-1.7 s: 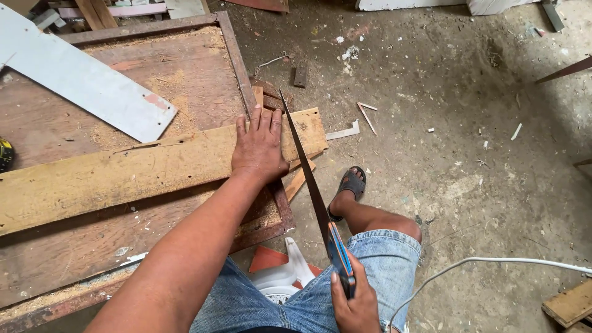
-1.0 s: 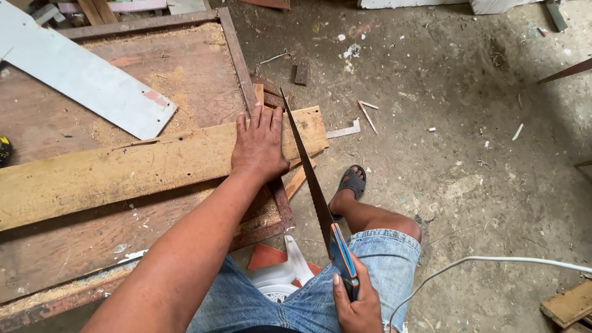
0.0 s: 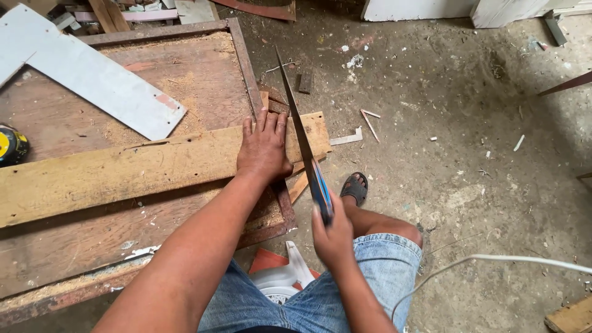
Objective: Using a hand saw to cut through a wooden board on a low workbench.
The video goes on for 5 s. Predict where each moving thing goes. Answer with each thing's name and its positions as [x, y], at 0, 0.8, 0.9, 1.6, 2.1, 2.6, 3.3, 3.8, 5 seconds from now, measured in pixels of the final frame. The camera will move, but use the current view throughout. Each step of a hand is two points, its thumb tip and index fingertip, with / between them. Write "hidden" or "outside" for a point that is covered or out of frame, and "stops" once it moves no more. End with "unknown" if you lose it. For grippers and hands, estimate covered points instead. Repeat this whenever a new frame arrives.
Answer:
hand saw with blue and black handle: [305, 150] [305, 148] [298, 122] [304, 140] [328, 221] [299, 137] [296, 121] [319, 188] [308, 163]
right hand: [308, 210]/[320, 188] [314, 208]/[320, 187] [307, 178]/[315, 156] [311, 193]/[322, 174] [341, 288]/[351, 266] [310, 195]/[316, 173] [309, 175]/[316, 152] [328, 248]/[339, 227] [317, 225]/[325, 202]

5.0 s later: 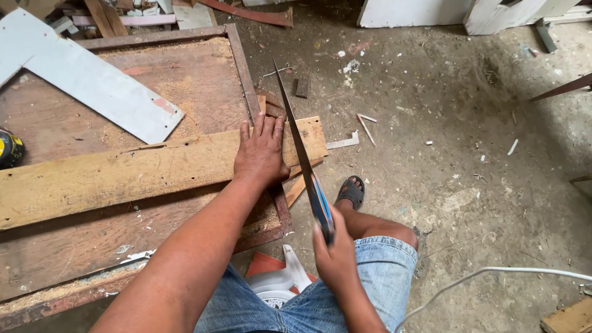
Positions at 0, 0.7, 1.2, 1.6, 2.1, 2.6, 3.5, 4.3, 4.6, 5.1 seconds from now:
hand saw with blue and black handle: [305, 165] [302, 153] [306, 163] [313, 183] [295, 125] [321, 210] [309, 174] [306, 164] [300, 148] [302, 158]
right hand: [315, 226]/[322, 204] [310, 211]/[318, 188] [315, 225]/[323, 201] [323, 248]/[331, 222] [307, 180]/[314, 157] [336, 279]/[345, 254] [319, 236]/[326, 215] [316, 225]/[323, 207] [309, 204]/[314, 184] [311, 222]/[318, 199]

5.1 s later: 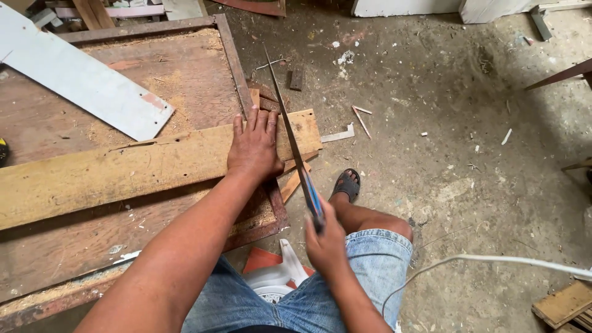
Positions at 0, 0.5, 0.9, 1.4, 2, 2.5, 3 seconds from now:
hand saw with blue and black handle: [296, 153] [317, 211] [289, 123] [318, 212] [315, 200] [289, 118] [323, 218]
left hand: [281, 161]/[276, 110] [275, 166]/[273, 115] [276, 164]/[272, 114] [284, 160]/[276, 109] [285, 160]/[278, 111] [281, 164]/[273, 113] [294, 174]/[274, 115]
right hand: [306, 217]/[312, 193] [327, 284]/[342, 253] [297, 179]/[304, 154] [331, 277]/[342, 253] [326, 264]/[334, 238] [301, 174]/[307, 150] [339, 285]/[346, 258]

